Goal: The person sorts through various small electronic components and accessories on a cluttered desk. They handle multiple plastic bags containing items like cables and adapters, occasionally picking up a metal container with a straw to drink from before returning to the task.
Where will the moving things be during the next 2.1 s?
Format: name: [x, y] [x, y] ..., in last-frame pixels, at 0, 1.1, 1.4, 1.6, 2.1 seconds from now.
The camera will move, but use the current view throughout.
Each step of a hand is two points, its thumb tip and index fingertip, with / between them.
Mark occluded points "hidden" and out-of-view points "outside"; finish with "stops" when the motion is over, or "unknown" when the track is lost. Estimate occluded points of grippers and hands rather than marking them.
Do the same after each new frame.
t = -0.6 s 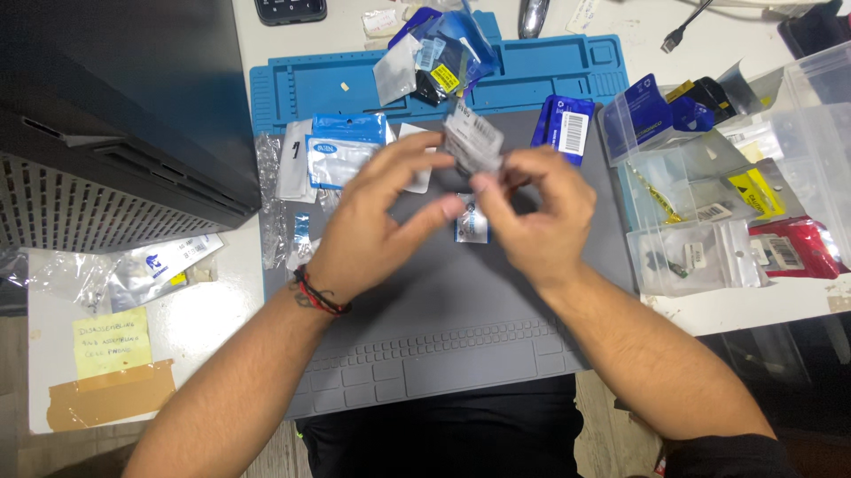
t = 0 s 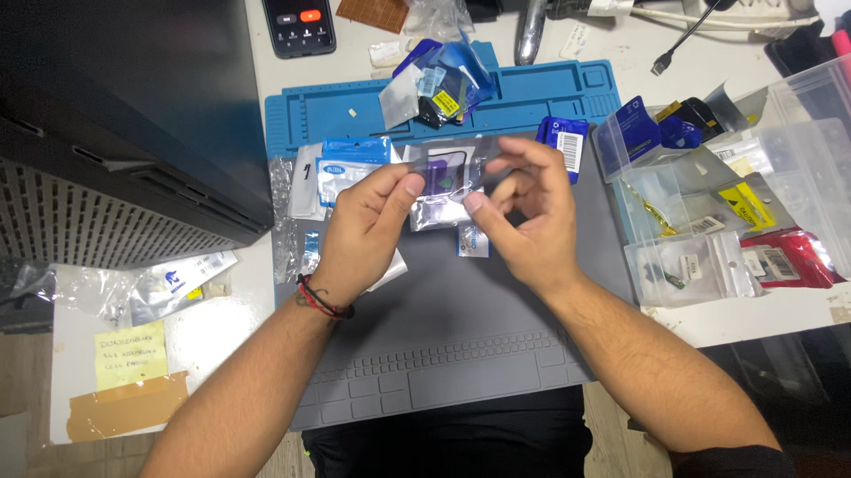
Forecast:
small silver anti-static bag with purple label: [445, 182] [443, 185] [442, 184] [464, 180] [448, 155]
left hand: [405, 177]/[428, 175] [418, 180]/[437, 162] [411, 176]/[429, 159] [385, 169]/[398, 131] [320, 180]/[326, 116]
right hand: [470, 196]/[504, 144] [470, 193]/[466, 174] [470, 196]/[468, 174] [486, 178]/[507, 132] [508, 164]/[532, 123]

